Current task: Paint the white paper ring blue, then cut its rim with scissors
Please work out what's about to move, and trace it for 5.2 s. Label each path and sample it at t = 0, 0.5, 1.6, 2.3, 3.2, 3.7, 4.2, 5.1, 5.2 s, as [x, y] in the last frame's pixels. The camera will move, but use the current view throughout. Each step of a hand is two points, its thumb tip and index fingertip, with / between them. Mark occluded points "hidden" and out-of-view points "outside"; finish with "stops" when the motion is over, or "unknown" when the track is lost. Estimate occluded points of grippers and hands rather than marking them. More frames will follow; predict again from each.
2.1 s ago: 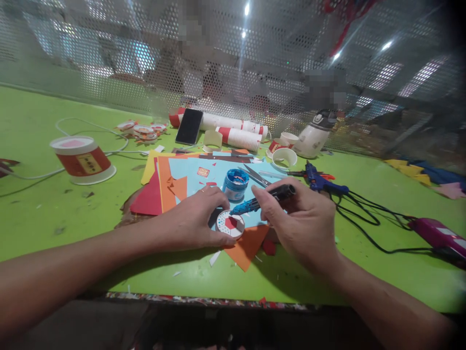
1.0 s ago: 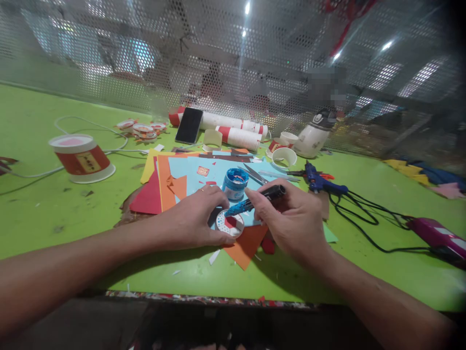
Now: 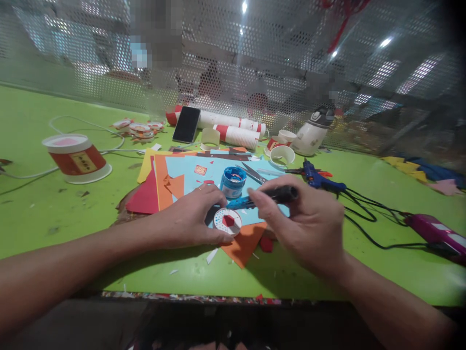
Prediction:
black marker coated in blue paint: [259, 198] [255, 197] [254, 198] [257, 197] [254, 197] [265, 191] [256, 199] [252, 202] [252, 202]
right hand: [250, 194]/[257, 201] [250, 187]/[259, 201] [248, 185]/[259, 201] [249, 185]/[260, 200] [243, 187]/[261, 203] [253, 178]/[274, 201] [246, 190]/[260, 205] [240, 196]/[253, 209] [240, 199]/[252, 209]

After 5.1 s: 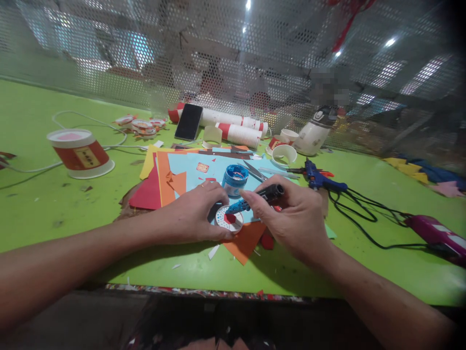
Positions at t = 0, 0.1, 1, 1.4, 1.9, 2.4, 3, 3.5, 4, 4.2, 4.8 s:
black marker coated in blue paint: [254, 199] [255, 200] [263, 193] [259, 196] [258, 196] [258, 199] [277, 188] [279, 177] [277, 176] [268, 186] [255, 192]
right hand: [243, 193]/[255, 206] [243, 195]/[254, 206] [254, 180]/[267, 198] [249, 184]/[262, 202] [250, 184]/[261, 201] [250, 188]/[259, 204] [273, 169]/[281, 193] [284, 157]/[283, 167] [286, 167]/[285, 169] [265, 177]/[271, 187] [251, 189]/[252, 192]

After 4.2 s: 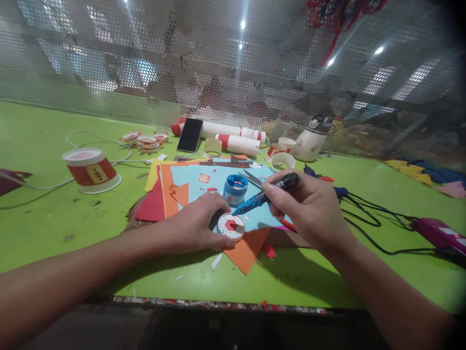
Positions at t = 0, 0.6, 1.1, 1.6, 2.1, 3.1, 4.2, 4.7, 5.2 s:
black marker coated in blue paint: [265, 195] [254, 202] [252, 203] [252, 204] [263, 198] [255, 202] [254, 202] [253, 203] [258, 201]
right hand: [262, 187]/[268, 196] [250, 198]/[251, 202] [247, 199]/[249, 202] [247, 199]/[248, 204] [257, 191]/[262, 202] [248, 197]/[255, 205] [248, 198]/[256, 207] [247, 198]/[256, 209] [252, 197]/[259, 206]

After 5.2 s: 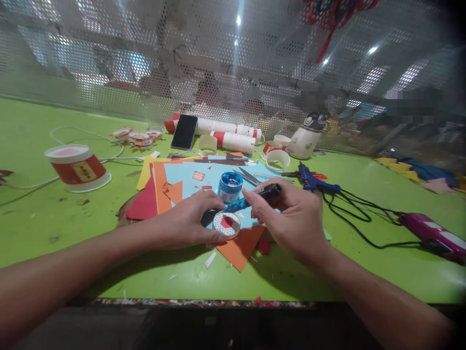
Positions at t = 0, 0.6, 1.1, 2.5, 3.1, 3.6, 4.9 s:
black marker coated in blue paint: [252, 198] [251, 199] [250, 200] [251, 199] [249, 200] [249, 202] [294, 158]
right hand: [246, 194]/[254, 203] [243, 193]/[252, 202] [242, 194]/[251, 204] [243, 192]/[255, 207] [240, 197]/[257, 211] [239, 199]/[251, 209] [298, 144]/[298, 162]

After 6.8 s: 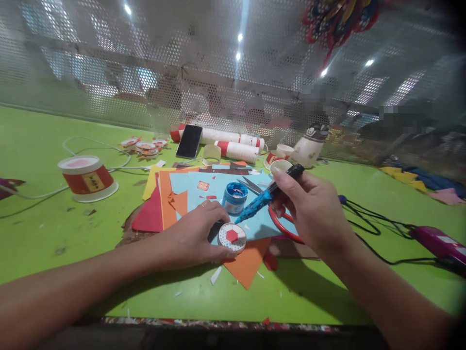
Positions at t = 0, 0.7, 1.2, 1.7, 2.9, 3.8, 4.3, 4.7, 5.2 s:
black marker coated in blue paint: [269, 194] [260, 206] [273, 178] [257, 179] [269, 199] [253, 208] stops
right hand: [271, 171]/[275, 193] [257, 190]/[267, 211] [275, 171]/[276, 178] [256, 169]/[259, 179] [271, 181]/[276, 202] [249, 200]/[257, 213] [247, 200]/[254, 213] [246, 201]/[255, 214] [243, 201]/[254, 215]

